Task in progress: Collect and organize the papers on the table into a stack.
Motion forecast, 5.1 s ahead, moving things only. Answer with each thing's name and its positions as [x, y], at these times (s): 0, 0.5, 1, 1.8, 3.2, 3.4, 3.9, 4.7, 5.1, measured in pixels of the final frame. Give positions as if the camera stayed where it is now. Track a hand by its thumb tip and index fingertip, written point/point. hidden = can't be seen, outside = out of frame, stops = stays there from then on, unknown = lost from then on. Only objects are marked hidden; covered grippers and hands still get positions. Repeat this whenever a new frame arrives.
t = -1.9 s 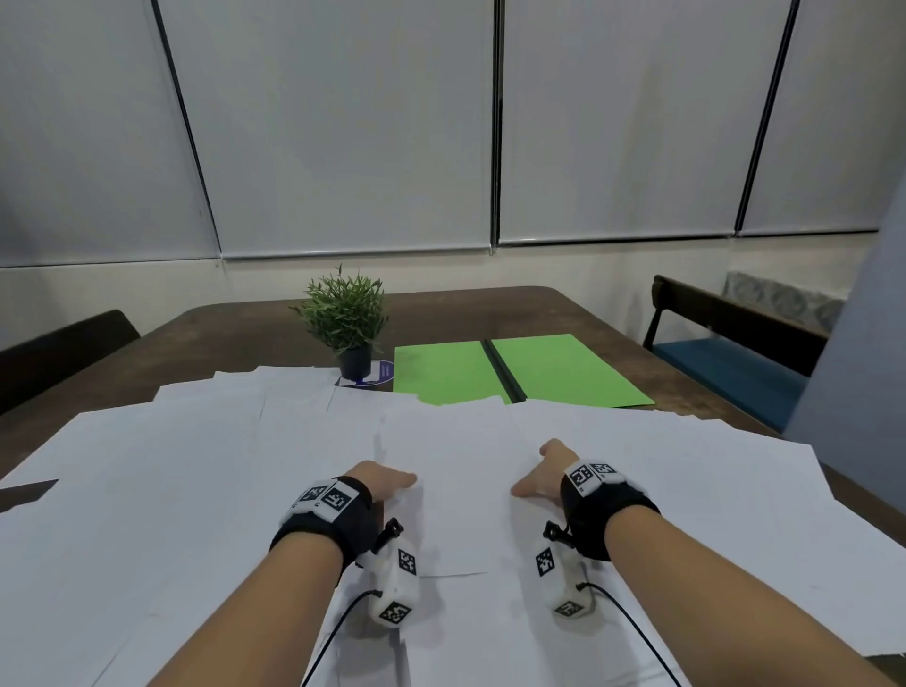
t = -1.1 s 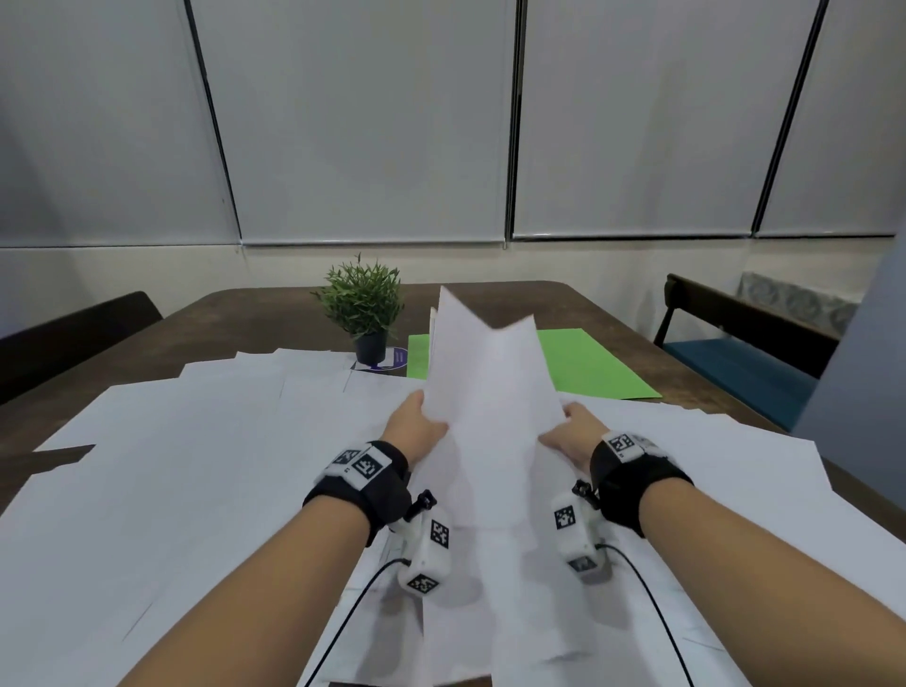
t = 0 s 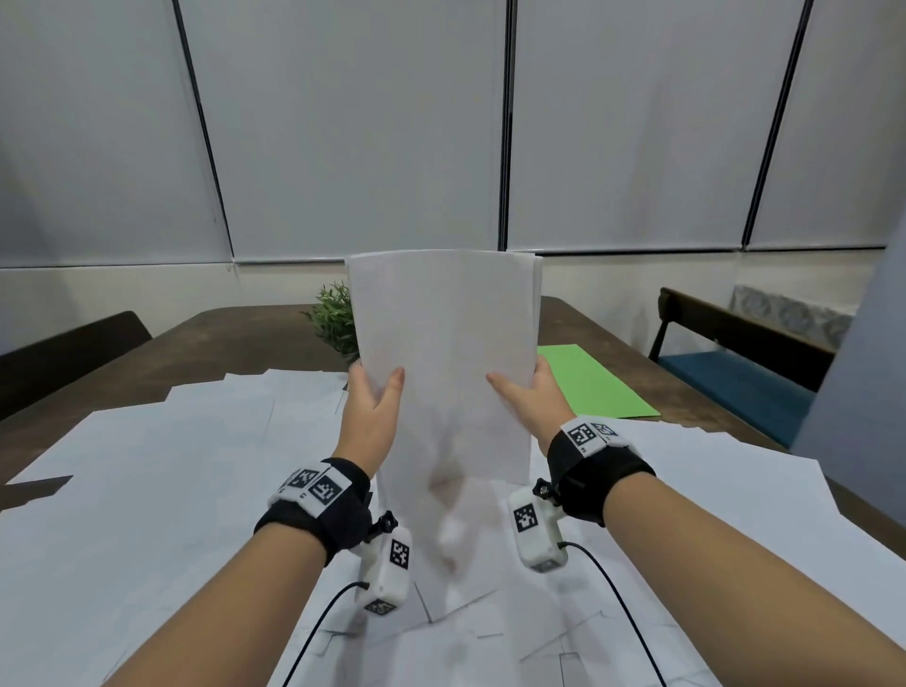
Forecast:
thin stack of white papers: [447, 368] [445, 365] [455, 413] [539, 404] [521, 424] stops
thick stack of white papers: hidden hidden hidden hidden [353, 522] [359, 521] [360, 436] [365, 506] [357, 515]
left hand: [396, 368]/[385, 356] [396, 425]/[383, 420] [413, 475]/[400, 464] [503, 431]/[492, 439] [289, 542]/[252, 531] [287, 527]/[266, 536] [279, 482]/[281, 467] [151, 587]/[86, 589] [165, 577]/[108, 594]
right hand: [489, 375]/[509, 358] [492, 418]/[509, 405] [512, 458]/[526, 444] [583, 422]/[591, 418] [385, 560]/[444, 515] [394, 556]/[446, 506] [384, 478]/[438, 466] [412, 505]/[439, 497] [412, 505]/[442, 497]

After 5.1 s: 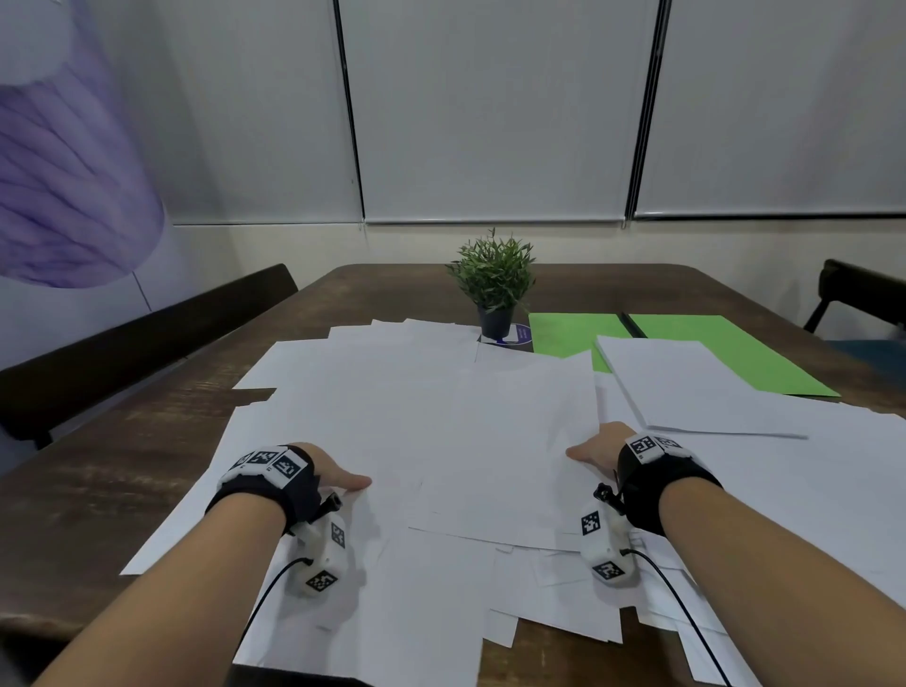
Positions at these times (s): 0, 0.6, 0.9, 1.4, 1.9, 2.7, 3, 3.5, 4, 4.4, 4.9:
thick stack of white papers: [510, 450] [510, 450] [510, 450] [510, 450] [511, 451] [505, 453] [505, 443] [489, 306] [506, 399] [503, 407] [516, 301]
few loose white sheets: hidden [371, 473] [356, 464] [343, 421] [421, 258] hidden hidden hidden hidden hidden hidden
left hand: [371, 471]/[325, 478] [333, 473]/[304, 460] [299, 448]/[273, 441] [282, 363]/[273, 365] [348, 235]/[329, 242] [440, 430]/[419, 447] [442, 418]/[413, 440] [425, 288]/[404, 284] [450, 335]/[451, 341] [450, 333]/[441, 313] [457, 287]/[436, 257]
right hand: [566, 449]/[590, 446] [567, 448]/[594, 444] [566, 453]/[590, 449] [570, 453]/[590, 448] [584, 412]/[599, 440] [550, 438]/[569, 447] [559, 454]/[557, 431] [567, 342]/[570, 310] [574, 364]/[570, 374] [566, 353]/[570, 375] [583, 340]/[573, 314]

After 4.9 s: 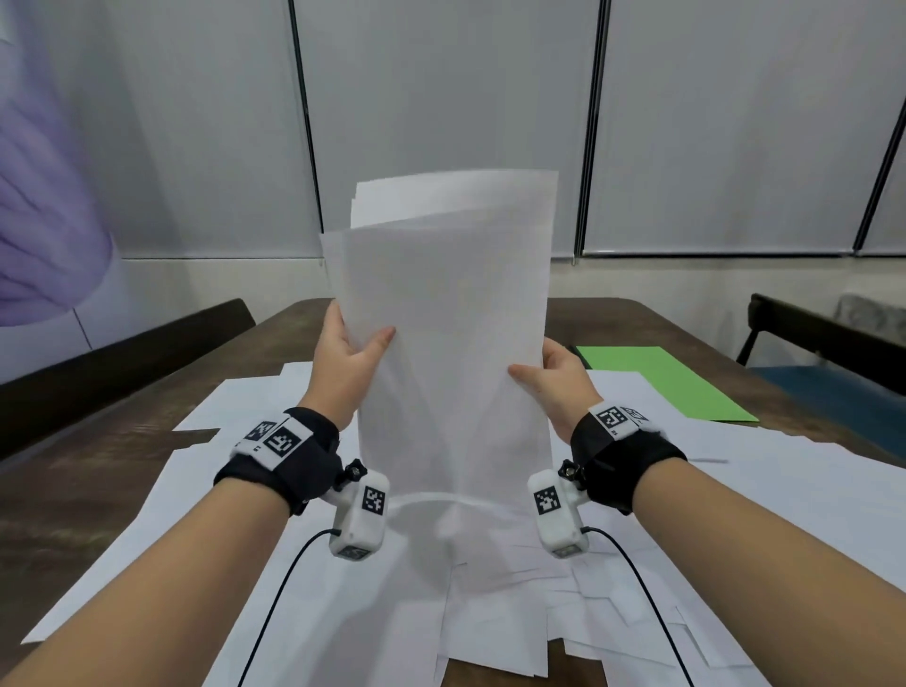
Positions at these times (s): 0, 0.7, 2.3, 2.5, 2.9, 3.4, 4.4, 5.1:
thick stack of white papers: [450, 340] [447, 362] [484, 469] [484, 469] [483, 465] [511, 467] [471, 474] [471, 474]
few loose white sheets: hidden hidden [351, 505] [349, 499] [339, 488] [392, 357] hidden hidden
left hand: [390, 328]/[370, 300] [393, 372]/[388, 348] [333, 502]/[288, 507] [317, 506]/[281, 514] [289, 458]/[266, 455] [329, 321]/[322, 334] [334, 478]/[291, 480] [336, 453]/[293, 462]
right hand: [513, 376]/[504, 351] [495, 394]/[501, 380] [547, 490]/[555, 474] [546, 490]/[555, 475] [552, 489]/[558, 469] [547, 434]/[556, 472] [552, 471]/[560, 471] [556, 466]/[553, 469]

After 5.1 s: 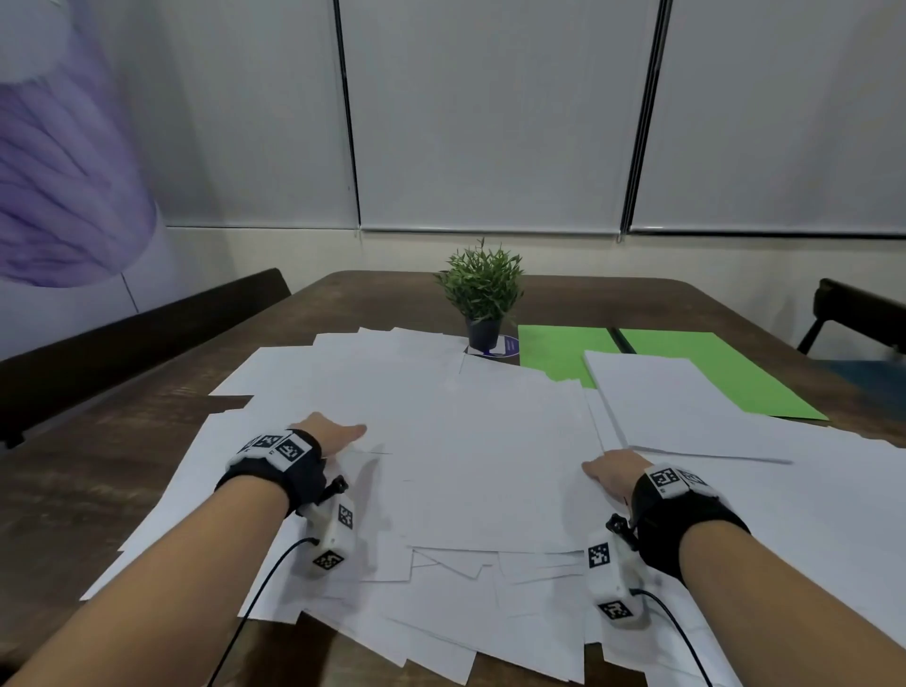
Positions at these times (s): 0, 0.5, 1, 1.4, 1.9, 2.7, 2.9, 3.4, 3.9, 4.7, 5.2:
thick stack of white papers: [503, 460] [503, 460] [503, 460] [503, 460] [505, 457] [511, 405] [518, 370] [539, 317] [527, 347] [523, 357] [504, 448]
few loose white sheets: hidden [375, 416] [352, 412] [335, 367] [477, 461] hidden hidden hidden hidden hidden hidden
left hand: [365, 428]/[323, 434] [348, 443]/[311, 444] [287, 419]/[272, 423] [259, 378]/[244, 372] [418, 476]/[412, 475] [445, 381]/[419, 413] [459, 359]/[436, 369] [489, 305]/[458, 282] [461, 305]/[433, 279] [463, 377]/[452, 378] [399, 424]/[370, 430]
right hand: [598, 456]/[593, 458] [578, 444]/[594, 456] [583, 480]/[600, 471] [602, 462]/[596, 454] [590, 412]/[599, 450] [603, 458]/[593, 434] [610, 437]/[599, 409] [600, 364]/[596, 328] [590, 344]/[604, 313] [574, 396]/[583, 376] [563, 452]/[563, 445]

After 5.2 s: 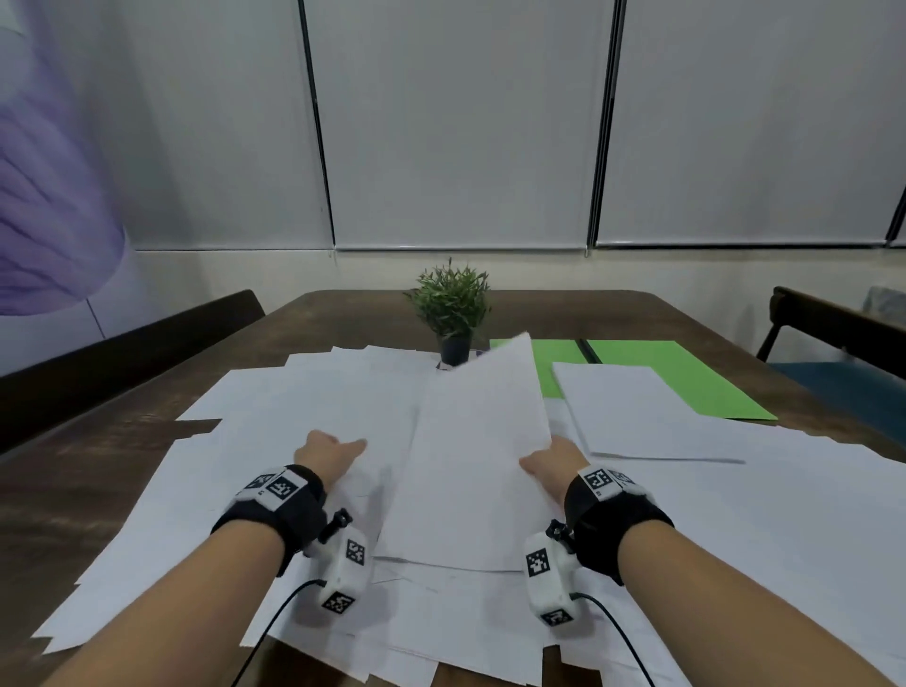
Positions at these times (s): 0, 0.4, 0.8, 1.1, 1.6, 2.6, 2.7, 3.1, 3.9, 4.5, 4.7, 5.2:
thick stack of white papers: [470, 460] [464, 471] [464, 471] [464, 471] [464, 471] [464, 471] [464, 471] [464, 471] [443, 467] [469, 472] [466, 460] [485, 423]
few loose white sheets: hidden hidden hidden hidden hidden [315, 492] [315, 491] [319, 489] [431, 450] hidden hidden hidden
left hand: [366, 441]/[338, 449] [322, 459]/[283, 482] [319, 473]/[279, 482] [314, 470]/[272, 479] [302, 475]/[260, 490] [270, 516]/[222, 510] [265, 516]/[223, 509] [261, 483]/[228, 480] [371, 457]/[331, 436] [414, 457]/[381, 488] [419, 446]/[376, 464] [431, 374]/[401, 367]
right hand: [526, 461]/[528, 455] [523, 471]/[530, 475] [524, 475]/[543, 478] [522, 475]/[541, 480] [524, 478]/[532, 474] [529, 469]/[538, 477] [534, 462]/[543, 471] [531, 454]/[539, 461] [534, 421]/[536, 466] [526, 495]/[524, 471] [522, 497]/[515, 464] [550, 432]/[539, 398]

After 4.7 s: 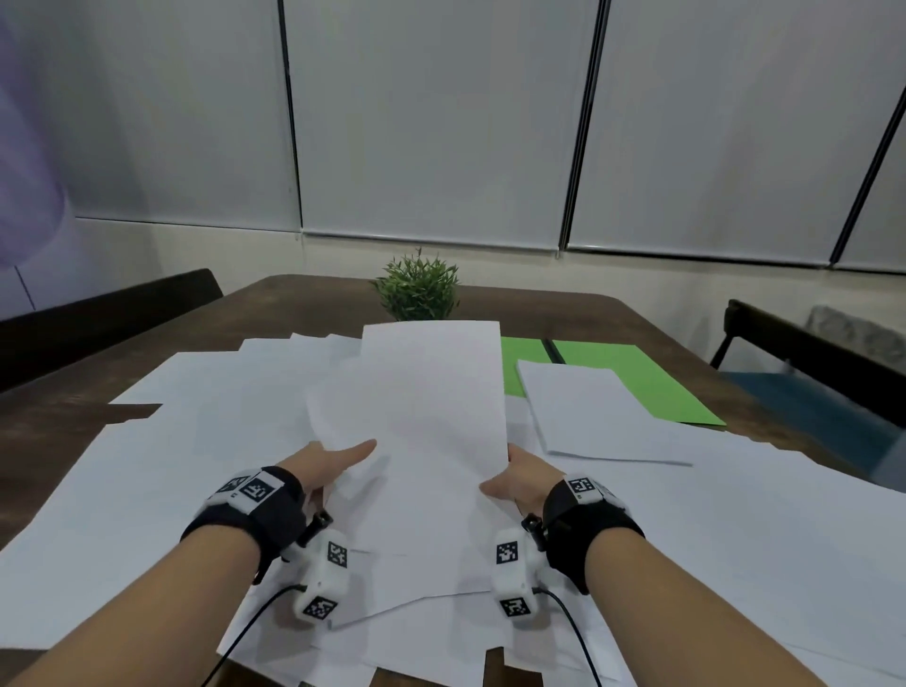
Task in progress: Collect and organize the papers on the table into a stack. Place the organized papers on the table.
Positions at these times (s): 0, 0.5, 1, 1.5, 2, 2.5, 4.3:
thick stack of white papers: [422, 456] [441, 418] [445, 410] [445, 294] [436, 363] [434, 355] [581, 423]
left hand: [374, 440]/[328, 458] [387, 365]/[358, 356] [386, 362]/[379, 359] [377, 290]/[367, 277] [368, 330]/[368, 321] [372, 379]/[361, 377] [537, 396]/[522, 417]
right hand: [477, 495]/[473, 461] [508, 429]/[499, 395] [500, 403]/[502, 372] [502, 336]/[511, 316] [491, 361]/[502, 337] [473, 424]/[481, 408] [632, 438]/[648, 431]

